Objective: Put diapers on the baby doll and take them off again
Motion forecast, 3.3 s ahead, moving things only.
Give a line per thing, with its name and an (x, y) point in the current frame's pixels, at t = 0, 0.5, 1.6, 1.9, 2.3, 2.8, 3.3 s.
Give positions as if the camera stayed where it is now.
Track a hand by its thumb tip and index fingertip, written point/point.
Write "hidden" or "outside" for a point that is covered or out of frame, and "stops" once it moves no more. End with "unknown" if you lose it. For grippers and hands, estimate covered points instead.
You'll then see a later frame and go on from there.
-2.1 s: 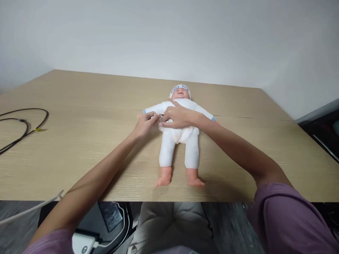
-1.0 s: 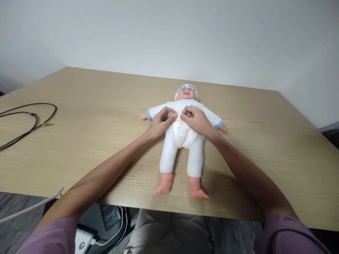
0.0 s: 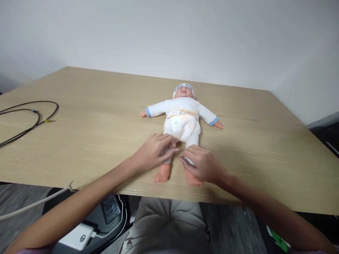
left hand: (177, 146)/(174, 145) (179, 138)/(174, 135) (179, 137)/(172, 133) (177, 137)/(167, 130) (177, 137)/(170, 133) (179, 136)/(177, 134) (177, 134)/(174, 133)
right hand: (184, 156)/(183, 160) (185, 141)/(188, 140) (186, 143)/(190, 137) (188, 138)/(197, 136) (189, 137)/(194, 138) (187, 142)/(189, 137) (192, 137)/(201, 133)

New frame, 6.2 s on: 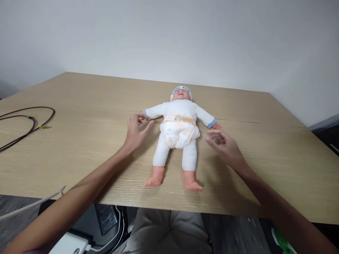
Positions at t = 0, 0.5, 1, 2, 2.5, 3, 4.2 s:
baby doll in white clothes: (179, 128) (179, 128) (178, 127) outside outside outside outside
white diaper with orange print: (180, 132) (180, 132) (180, 132) (180, 132) (180, 132) (180, 132) outside
left hand: (153, 123)/(148, 118) (158, 118)/(152, 111) (168, 121)/(162, 119) outside outside outside outside
right hand: (206, 137)/(207, 133) (200, 122)/(203, 115) (196, 122)/(197, 119) outside/(208, 253) outside/(208, 245) outside outside

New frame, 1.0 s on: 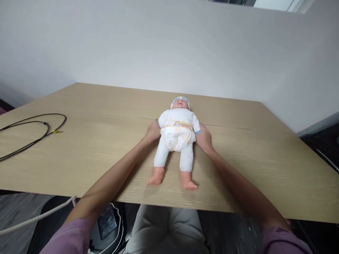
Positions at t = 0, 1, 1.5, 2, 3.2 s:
baby doll in white clothes: (177, 132) outside outside outside outside
white diaper with orange print: (177, 136) (177, 136) (177, 136) (177, 136) outside
left hand: (169, 127)/(163, 124) outside outside outside outside
right hand: (194, 128)/(194, 125) outside/(203, 245) (212, 251)/(205, 244) outside outside/(208, 253)

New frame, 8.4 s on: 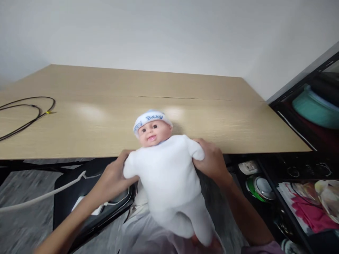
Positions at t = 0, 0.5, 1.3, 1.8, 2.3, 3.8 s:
baby doll in white clothes: (172, 190) (172, 138) (168, 101) (167, 94) stops
white diaper with orange print: (176, 171) (176, 171) (176, 171) (176, 171) (176, 171) (169, 152)
left hand: (138, 173)/(136, 156) (152, 130)/(150, 122) (155, 97)/(150, 94) (145, 97)/(141, 90) (144, 98)/(140, 89) (165, 168)/(163, 170)
right hand: (194, 154)/(190, 144) (192, 127)/(193, 126) (184, 99)/(187, 96) (189, 98)/(191, 91) (191, 101)/(194, 90) (179, 170)/(183, 174)

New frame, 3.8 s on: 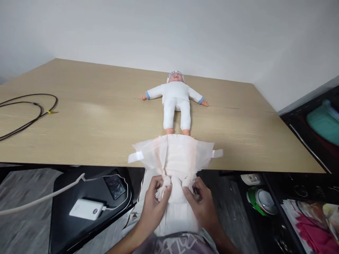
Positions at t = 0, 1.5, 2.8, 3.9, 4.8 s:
baby doll in white clothes: (176, 99) (176, 100) (174, 87) (172, 113) (172, 113)
white diaper with orange print: (176, 173) (172, 164) hidden (174, 124) (173, 120)
left hand: (169, 185)/(166, 186) (182, 131)/(188, 132) (187, 101)/(192, 92) (154, 128)/(165, 127) (163, 124)/(165, 123)
right hand: (184, 189)/(188, 192) (166, 167)/(166, 149) unknown

